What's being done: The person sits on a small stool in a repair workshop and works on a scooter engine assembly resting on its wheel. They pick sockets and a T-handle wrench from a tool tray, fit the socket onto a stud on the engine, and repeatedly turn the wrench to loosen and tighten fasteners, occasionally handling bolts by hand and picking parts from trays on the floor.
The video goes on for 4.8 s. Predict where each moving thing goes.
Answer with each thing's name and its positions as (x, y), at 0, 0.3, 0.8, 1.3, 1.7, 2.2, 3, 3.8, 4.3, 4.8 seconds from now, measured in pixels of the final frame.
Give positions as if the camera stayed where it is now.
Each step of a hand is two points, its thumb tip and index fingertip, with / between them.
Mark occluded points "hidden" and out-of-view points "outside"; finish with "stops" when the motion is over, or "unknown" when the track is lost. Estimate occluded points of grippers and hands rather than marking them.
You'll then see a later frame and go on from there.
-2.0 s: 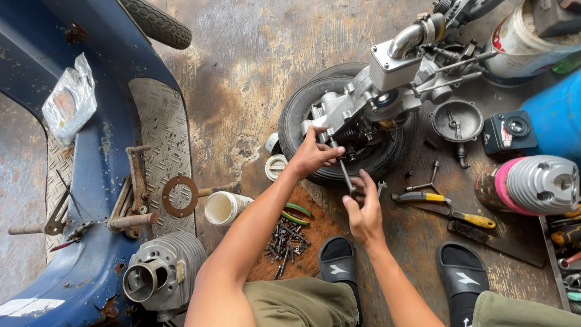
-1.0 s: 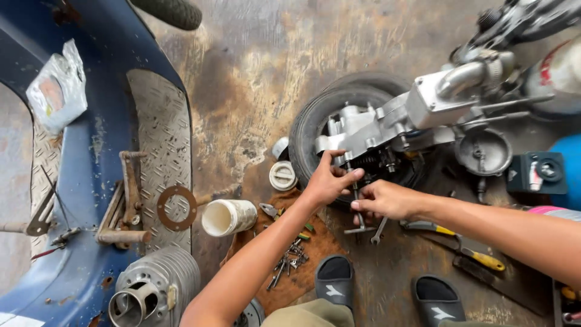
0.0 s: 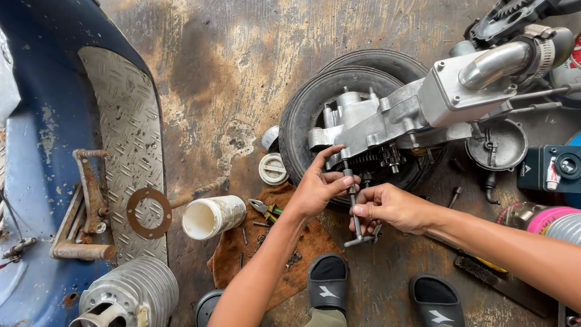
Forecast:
left hand: (352, 180)/(340, 147) (356, 180)/(338, 147) (352, 178)/(336, 145) (352, 176)/(338, 145) (339, 176)/(337, 143) (342, 165)/(337, 143) (361, 180)/(333, 144) (349, 177)/(334, 140) (345, 177)/(334, 139) (350, 175)/(336, 140)
right hand: (354, 208)/(355, 214) (351, 207)/(352, 215) (342, 207)/(346, 212) (343, 211)/(351, 218) (345, 218)/(352, 224) (347, 212)/(354, 224) (354, 202)/(353, 214) (348, 206)/(356, 209) (344, 207)/(355, 208) (349, 206)/(355, 216)

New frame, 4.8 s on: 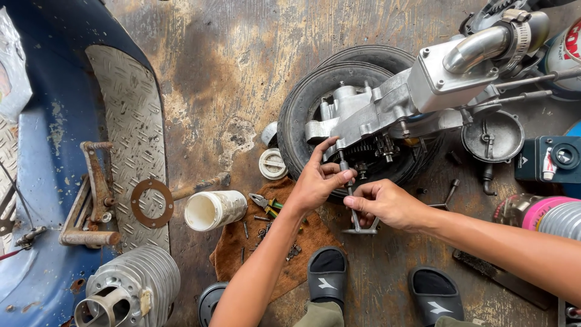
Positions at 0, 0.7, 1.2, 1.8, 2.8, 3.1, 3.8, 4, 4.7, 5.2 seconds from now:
T-handle socket wrench: (350, 197) (355, 214) (368, 225) (397, 248) (388, 246) (387, 244) (437, 316) outside (389, 274) (369, 271)
left hand: (348, 170)/(334, 137) (342, 157)/(334, 137) (341, 166)/(332, 134) (343, 163)/(336, 133) (346, 160)/(334, 130) (349, 166)/(338, 136) (327, 169)/(325, 145) (324, 190)/(327, 179) (310, 233)/(311, 207) (278, 232)/(282, 220)
right hand: (348, 201)/(353, 211) (354, 219)/(361, 229) (365, 224)/(372, 233) (389, 233)/(395, 244) (388, 234)/(395, 245) (388, 233)/(395, 245) (411, 250)/(422, 258) (414, 264)/(416, 253) (387, 234)/(388, 231) (367, 209)/(379, 205)

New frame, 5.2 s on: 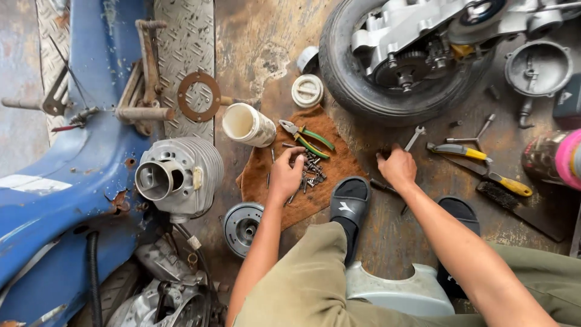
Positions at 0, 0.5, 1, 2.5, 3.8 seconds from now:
long steel bolt: hidden hidden hidden (290, 156) (377, 144)
left hand: (301, 157)/(305, 149) (275, 164)/(277, 157) (268, 171)/(270, 163) (284, 159)/(279, 149) (377, 151)/(365, 128)
right hand: (380, 155)/(391, 153) (321, 159)/(320, 151) (315, 145)/(309, 139) (303, 158)/(298, 160) (393, 153)/(388, 138)

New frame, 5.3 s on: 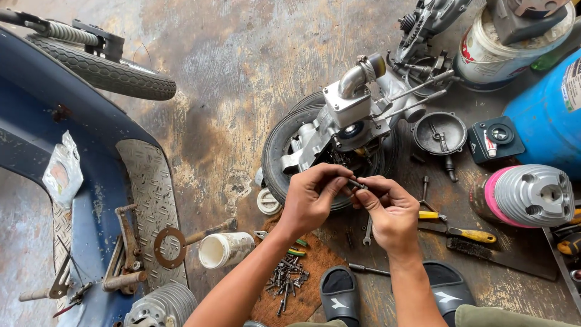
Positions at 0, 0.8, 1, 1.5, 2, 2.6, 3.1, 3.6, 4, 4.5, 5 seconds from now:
long steel bolt: (354, 183) (355, 196) (356, 186) (345, 186) (336, 191) (335, 186) (336, 183) (337, 181) (337, 181) (330, 177) (306, 155)
small steel nut: (362, 187) (363, 196) (365, 190) (354, 192) (343, 194) (344, 190) stops
left hand: (344, 178)/(351, 174) (353, 197)/(352, 188) (352, 191)/(354, 169) (344, 188)/(345, 173) (323, 185)/(329, 183) (324, 179)/(330, 176) (326, 180)/(333, 175) (328, 183)/(329, 168) (335, 184)/(334, 164) (323, 174)/(322, 160) (311, 159)/(305, 152)
right hand: (361, 192)/(362, 184) (368, 201)/(366, 189) (368, 196)/(366, 186) (355, 197)/(355, 190) (344, 195)/(342, 190) (344, 192)/(342, 186) (344, 190)/(344, 184) (347, 188)/(346, 183) (350, 189)/(346, 183) (345, 189)/(343, 184) (344, 190)/(342, 184)

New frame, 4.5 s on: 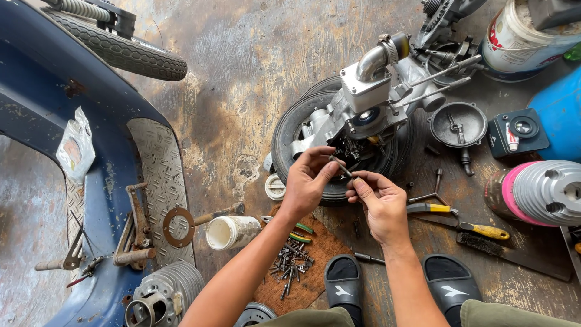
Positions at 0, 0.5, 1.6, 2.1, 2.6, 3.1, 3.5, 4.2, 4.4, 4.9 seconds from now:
long steel bolt: (342, 167) (318, 144) (326, 127) (338, 147) stops
small steel nut: (352, 177) (355, 178) (346, 170) (351, 163) (339, 152) stops
left hand: (335, 163)/(334, 149) (323, 148)/(317, 141) (327, 119)/(325, 120) (328, 140)/(331, 134) (327, 146)/(331, 132) stops
right hand: (357, 180)/(355, 175) (356, 181)/(354, 175) (348, 173)/(347, 168) (350, 167)/(351, 161) (337, 154)/(341, 147) (336, 151)/(341, 144) (333, 152)/(343, 153) (335, 148)/(341, 157) (336, 150)/(337, 162) (337, 153)/(337, 166)

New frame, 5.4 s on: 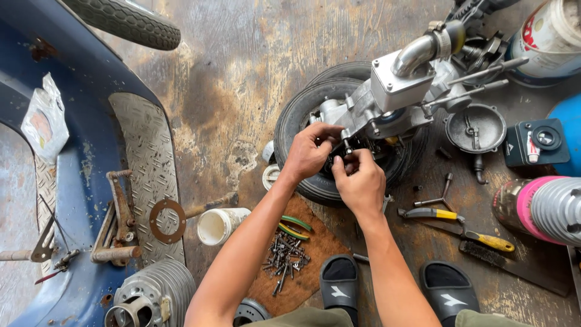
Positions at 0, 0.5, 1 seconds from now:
right hand: (341, 158)/(348, 159) (352, 148)/(348, 160) (353, 148)/(343, 161)

